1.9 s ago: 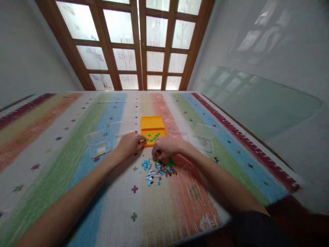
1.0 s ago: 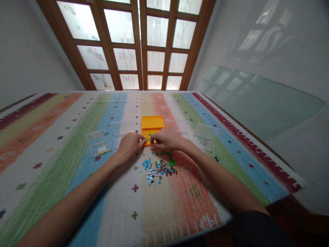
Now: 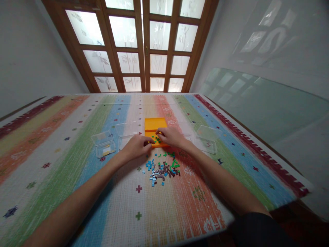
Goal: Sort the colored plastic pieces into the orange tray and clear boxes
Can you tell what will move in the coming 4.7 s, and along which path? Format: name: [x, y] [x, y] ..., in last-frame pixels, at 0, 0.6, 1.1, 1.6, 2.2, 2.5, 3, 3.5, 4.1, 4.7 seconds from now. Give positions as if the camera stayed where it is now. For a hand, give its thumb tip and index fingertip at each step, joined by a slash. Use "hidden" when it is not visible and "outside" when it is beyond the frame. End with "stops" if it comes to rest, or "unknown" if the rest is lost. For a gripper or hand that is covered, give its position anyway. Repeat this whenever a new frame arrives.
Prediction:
small green plastic piece: hidden hidden hidden hidden hidden [162, 167] [160, 173] [148, 160] [140, 159] [140, 159]
small green plastic piece: [176, 165] [176, 165] [175, 166] [175, 163] [170, 163] [165, 167] [163, 172] [167, 146] hidden hidden
left hand: [150, 144]/[154, 145] [157, 159]/[161, 160] [158, 159]/[161, 160] [143, 160]/[147, 159] [144, 161]/[147, 159] [158, 174]/[158, 165] [161, 177]/[163, 175] [146, 164]/[147, 162] [138, 161]/[136, 164] [138, 160]/[136, 164]
right hand: [158, 135]/[155, 134] [172, 154]/[168, 156] [179, 167]/[171, 166] [176, 164]/[173, 167] [172, 163]/[170, 166] [167, 167]/[166, 170] [163, 173]/[162, 176] [167, 148]/[167, 150] [157, 133]/[156, 134] [159, 134]/[158, 135]

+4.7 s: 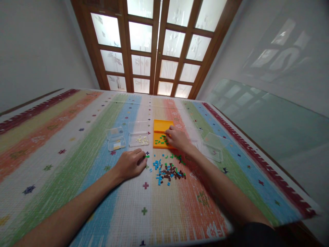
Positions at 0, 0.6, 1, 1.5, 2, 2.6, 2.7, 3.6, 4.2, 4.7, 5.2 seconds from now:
small green plastic piece: [148, 157] [149, 156] [156, 143] hidden hidden hidden hidden hidden hidden hidden hidden
left hand: [146, 158]/[144, 161] [147, 158]/[147, 160] [153, 146]/[154, 146] [155, 136]/[154, 138] [171, 152]/[172, 153] [174, 157]/[173, 160] [175, 157]/[173, 159] [176, 160]/[176, 162] [159, 141]/[157, 142] [159, 139]/[157, 142] [161, 141]/[161, 142]
right hand: [167, 135]/[165, 137] [181, 157]/[177, 156] [179, 160]/[177, 161] [178, 158]/[177, 159] [178, 157]/[177, 159] [178, 154]/[177, 156] [177, 154]/[177, 156] [182, 159]/[179, 159] [180, 158]/[178, 158] [179, 155]/[176, 155] [177, 142]/[174, 142]

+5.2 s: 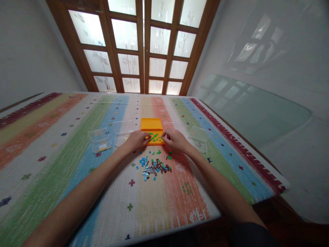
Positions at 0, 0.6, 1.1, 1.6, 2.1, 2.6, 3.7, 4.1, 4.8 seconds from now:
left hand: [149, 139]/[149, 140] [147, 139]/[146, 142] [148, 139]/[148, 140] [147, 138]/[149, 137] [147, 139]/[148, 140] [148, 138]/[147, 141] [170, 155]/[167, 160] [169, 155]/[169, 160] [147, 137]/[148, 138]
right hand: [164, 138]/[162, 138] [161, 135]/[160, 136] [170, 150]/[168, 151] [173, 155]/[170, 157] [173, 155]/[173, 157] stops

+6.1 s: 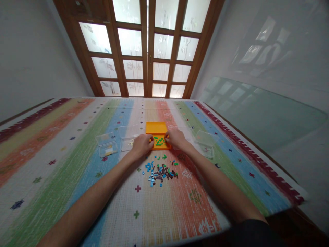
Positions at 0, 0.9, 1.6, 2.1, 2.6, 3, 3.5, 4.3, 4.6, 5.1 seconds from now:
small green plastic piece: [175, 164] [175, 164] [176, 165] [173, 163] [175, 158] [174, 159] [178, 164] [172, 154] [167, 144] [165, 142]
left hand: [152, 141]/[152, 141] [152, 142]/[153, 141] [153, 143]/[154, 143] [161, 144]/[160, 145] [173, 160]/[171, 159] [166, 150]/[165, 150] [148, 140]/[150, 141] [148, 141]/[151, 140] [148, 141]/[151, 142] [157, 151]/[159, 152]
right hand: [167, 138]/[166, 138] [175, 157]/[174, 160] [177, 168]/[174, 167] [174, 163]/[174, 166] [173, 160]/[175, 162] [173, 158]/[175, 161] [179, 165]/[178, 166] [174, 155]/[172, 155] [168, 145]/[166, 145] [166, 143]/[164, 143]

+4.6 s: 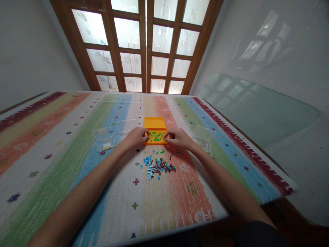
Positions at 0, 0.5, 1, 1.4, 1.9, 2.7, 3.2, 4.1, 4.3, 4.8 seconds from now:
left hand: [146, 136]/[149, 137] [155, 145]/[157, 146] [153, 153]/[157, 154] [153, 153]/[155, 154] [153, 152]/[155, 155] [146, 136]/[147, 136] [147, 135]/[148, 135] [154, 151]/[158, 154] [154, 150]/[158, 153] [156, 154]/[156, 153]
right hand: [166, 140]/[164, 140] [164, 138]/[162, 138] [166, 139]/[162, 139] [166, 139]/[162, 140] [168, 152]/[164, 153] [165, 154]/[164, 154] [168, 152]/[167, 154] [167, 150]/[166, 151] [166, 150]/[164, 150] [165, 151]/[162, 152]

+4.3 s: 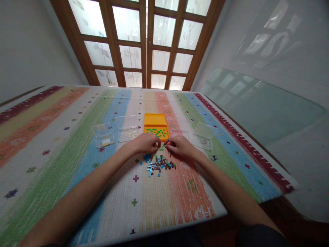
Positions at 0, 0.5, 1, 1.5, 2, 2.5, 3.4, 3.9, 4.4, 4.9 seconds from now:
small green plastic piece: [161, 149] [161, 149] [161, 148] [166, 133] [164, 132] hidden hidden hidden hidden hidden
right hand: [166, 147]/[164, 147] [166, 148]/[162, 149] [164, 149]/[161, 149] [166, 134]/[165, 134] [166, 132]/[165, 131] [169, 132]/[166, 133] [166, 130]/[166, 132] [168, 133]/[167, 133] [165, 151]/[163, 153] [167, 135]/[166, 136]

